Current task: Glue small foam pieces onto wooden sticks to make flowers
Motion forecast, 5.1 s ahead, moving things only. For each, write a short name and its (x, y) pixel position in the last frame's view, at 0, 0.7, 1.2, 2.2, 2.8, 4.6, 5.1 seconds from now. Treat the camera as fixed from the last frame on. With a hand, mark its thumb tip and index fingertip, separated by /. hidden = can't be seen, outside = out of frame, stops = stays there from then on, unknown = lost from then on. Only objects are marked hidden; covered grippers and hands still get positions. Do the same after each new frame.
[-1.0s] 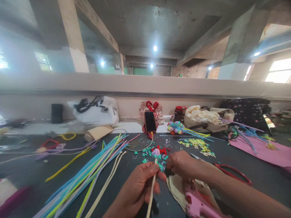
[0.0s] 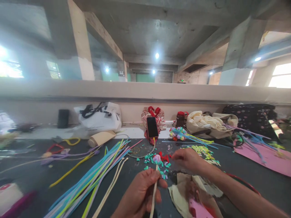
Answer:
cream stick with purple and teal flower: (156, 179) (158, 181) (158, 182) (162, 200) (162, 200) (151, 174) (151, 174)
left hand: (159, 169)/(164, 185) (161, 171)/(165, 183) (162, 172)/(164, 186) (167, 191)/(172, 205) (167, 195)/(171, 207) (151, 173)/(151, 179) (153, 170)/(152, 175)
right hand: (176, 162)/(171, 163) (167, 174)/(164, 178) (166, 178)/(165, 179) (170, 175)/(171, 179) (170, 177)/(171, 184) unknown

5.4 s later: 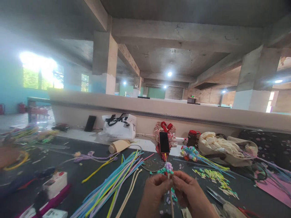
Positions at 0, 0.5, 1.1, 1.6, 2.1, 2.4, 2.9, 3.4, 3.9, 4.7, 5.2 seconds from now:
cream stick with purple and teal flower: (170, 185) (172, 186) (170, 185) (171, 188) (170, 193) (173, 190) (177, 183) (181, 187) (183, 187) (184, 192) (192, 199)
left hand: (173, 180)/(171, 188) (175, 182)/(172, 188) (172, 181)/(171, 187) (172, 181)/(172, 190) (173, 182)/(175, 192) (175, 179)/(177, 188) (180, 175)/(180, 180) (177, 177)/(181, 181) (180, 178)/(182, 179) (190, 185)/(188, 196) (198, 194)/(194, 205)
right hand: (173, 175)/(170, 180) (172, 174)/(172, 180) (185, 173)/(190, 185) (191, 185)/(195, 195) (182, 191)/(186, 204) (188, 192)/(189, 193) (191, 180)/(190, 181) (186, 192)/(187, 201) (187, 198)/(193, 207) (193, 192)/(186, 176) (193, 198)/(185, 178)

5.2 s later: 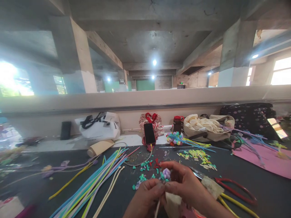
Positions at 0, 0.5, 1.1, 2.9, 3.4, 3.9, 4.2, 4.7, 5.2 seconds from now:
cream stick with purple and teal flower: (162, 190) (162, 191) (163, 193) (154, 186) (147, 194) (145, 195) stops
scissors with red and yellow handles: (217, 187) (217, 187) (217, 187) (206, 157) (183, 181) (178, 189) (177, 190) stops
left hand: (167, 185)/(163, 197) (168, 184)/(162, 196) (173, 188)/(170, 200) (159, 180)/(158, 189) (153, 189)/(147, 200) (150, 196)/(147, 199) (151, 196)/(146, 201) (150, 198)/(144, 203) (148, 201)/(146, 202)
right hand: (166, 188)/(160, 168) (167, 191)/(160, 171) (165, 193)/(159, 178) (203, 167)/(193, 144) (188, 197)/(175, 169) (191, 198)/(172, 175) (189, 202)/(170, 176) (189, 205)/(170, 179) (188, 202)/(170, 179)

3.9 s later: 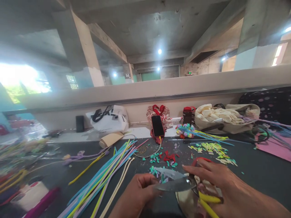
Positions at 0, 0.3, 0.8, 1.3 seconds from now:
right hand: (209, 195)/(186, 170) (207, 199)/(184, 171) (207, 203)/(184, 174) (206, 200)/(184, 174)

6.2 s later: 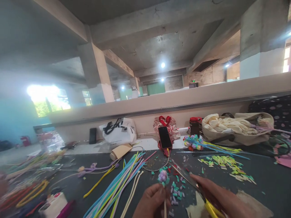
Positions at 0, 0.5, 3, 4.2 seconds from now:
cream stick with purple and teal flower: (165, 193) (167, 193) (169, 193) (170, 196)
scissors with red and yellow handles: (200, 194) (199, 191) (193, 195) (195, 195)
left hand: (165, 189)/(167, 196) (167, 187)/(169, 195) (170, 188)/(172, 202) (174, 193)/(174, 199)

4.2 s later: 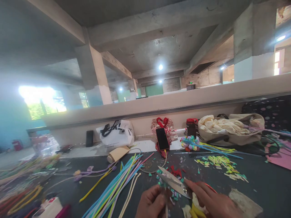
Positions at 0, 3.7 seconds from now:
scissors with red and yellow handles: (190, 195) (198, 186)
right hand: (210, 214)/(185, 183) (202, 203)/(190, 175)

